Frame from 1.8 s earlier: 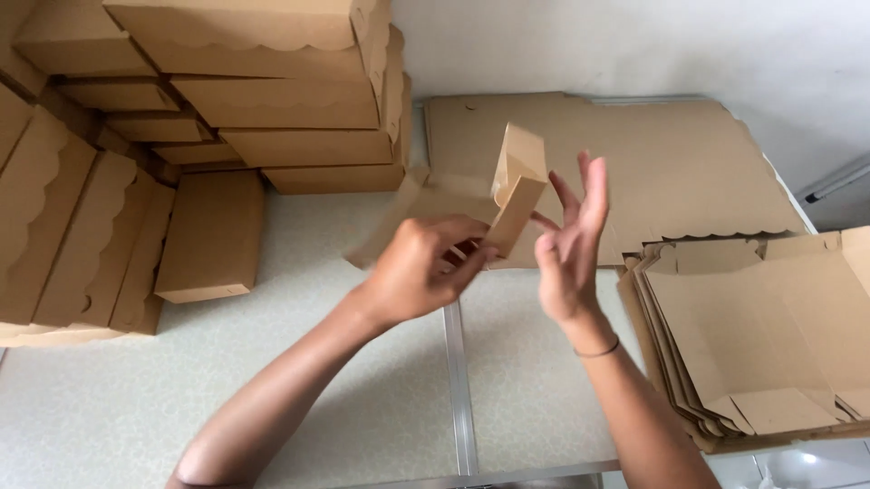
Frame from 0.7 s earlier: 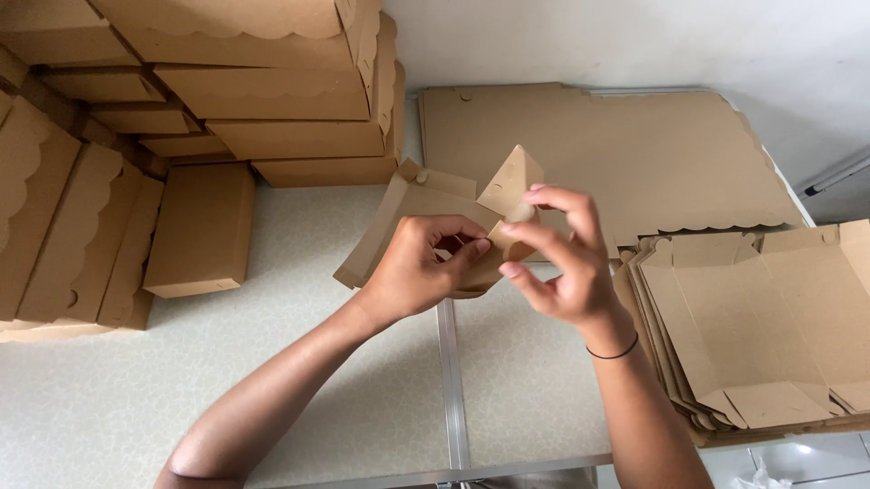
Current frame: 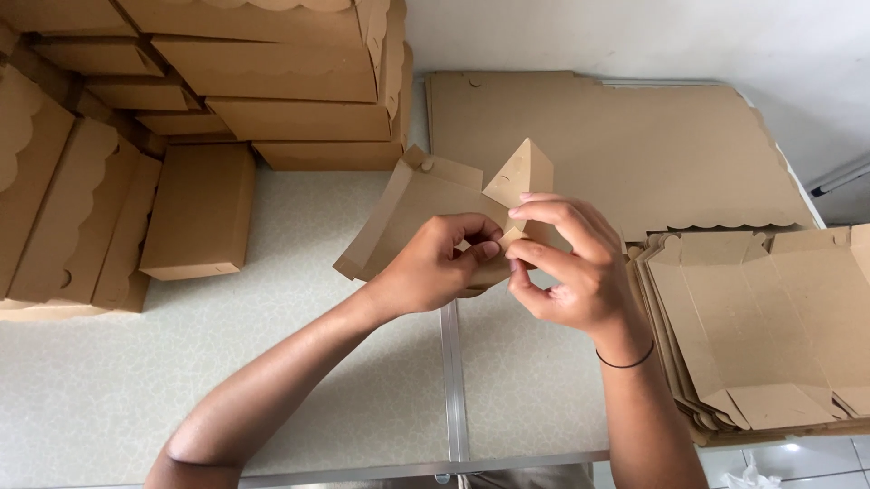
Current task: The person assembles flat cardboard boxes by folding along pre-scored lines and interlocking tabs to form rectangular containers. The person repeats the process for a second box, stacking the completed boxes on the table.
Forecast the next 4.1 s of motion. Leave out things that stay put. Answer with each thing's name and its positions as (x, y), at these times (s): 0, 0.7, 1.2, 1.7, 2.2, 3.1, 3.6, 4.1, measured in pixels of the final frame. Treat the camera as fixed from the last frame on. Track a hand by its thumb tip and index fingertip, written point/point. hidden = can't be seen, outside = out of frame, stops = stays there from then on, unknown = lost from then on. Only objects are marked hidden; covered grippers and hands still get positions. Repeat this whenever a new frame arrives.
left hand: (494, 254)/(503, 265) (496, 242)/(503, 246) (486, 223)/(493, 224) (454, 186)/(461, 188) (486, 220)/(489, 211) (488, 228)/(490, 215) (481, 210)/(484, 195) (499, 233)/(501, 214)
right hand: (513, 250)/(508, 253) (507, 245)/(508, 215) (519, 224)/(506, 179) (476, 261)/(482, 245) (488, 233)/(508, 244) (502, 218)/(516, 223) (507, 218)/(510, 210) (506, 228)/(531, 176)

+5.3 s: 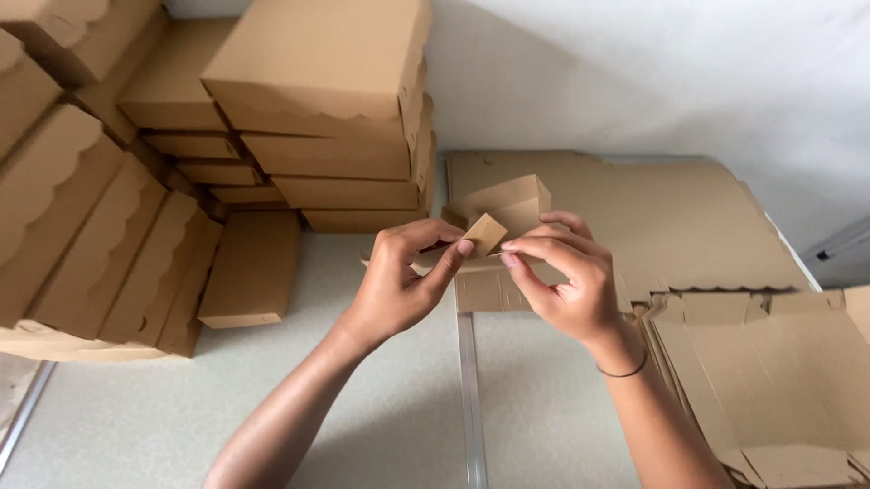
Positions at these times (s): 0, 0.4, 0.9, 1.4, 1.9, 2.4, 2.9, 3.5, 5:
partly folded brown cardboard box: (492, 242) (454, 227) (470, 211) (463, 218) (491, 222) (499, 234) (480, 252) (488, 273) (517, 249)
left hand: (465, 240)/(473, 253) (446, 224)/(432, 250) (464, 229)/(451, 261) (479, 253)/(472, 272) (492, 246)/(483, 262) (487, 244)/(497, 253) (488, 261)/(504, 262) (491, 241)/(507, 255) (437, 258)/(458, 214)
right hand: (505, 254)/(505, 254) (473, 237)/(472, 245) (495, 243)/(487, 248) (500, 256)/(495, 257) (512, 244)/(505, 252) (511, 250)/(514, 250) (517, 266)/(512, 274) (528, 249)/(533, 259) (616, 192)/(630, 181)

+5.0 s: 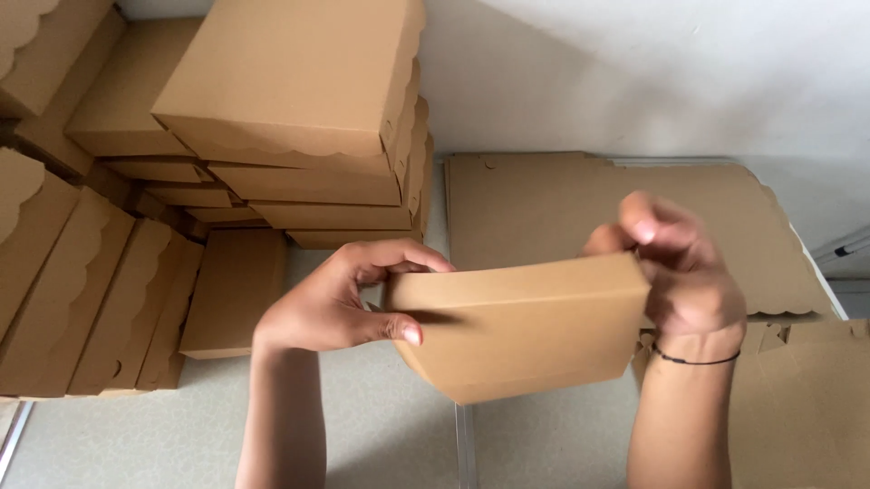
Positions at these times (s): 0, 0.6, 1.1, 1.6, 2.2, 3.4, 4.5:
partly folded brown cardboard box: (517, 326) (521, 221) (496, 271) (474, 286) (483, 273) (492, 271) (471, 295)
left hand: (425, 336)/(450, 276) (486, 249)/(496, 220) (489, 252)/(477, 233) (489, 249)/(472, 240) (503, 259)/(470, 260) (511, 261)/(493, 260) (502, 268)/(495, 252)
right hand: (633, 265)/(651, 250) (479, 345)/(497, 256) (521, 260)/(529, 251) (519, 251)/(523, 257) (510, 251)/(513, 254) (528, 260)/(522, 258) (521, 249)/(517, 240)

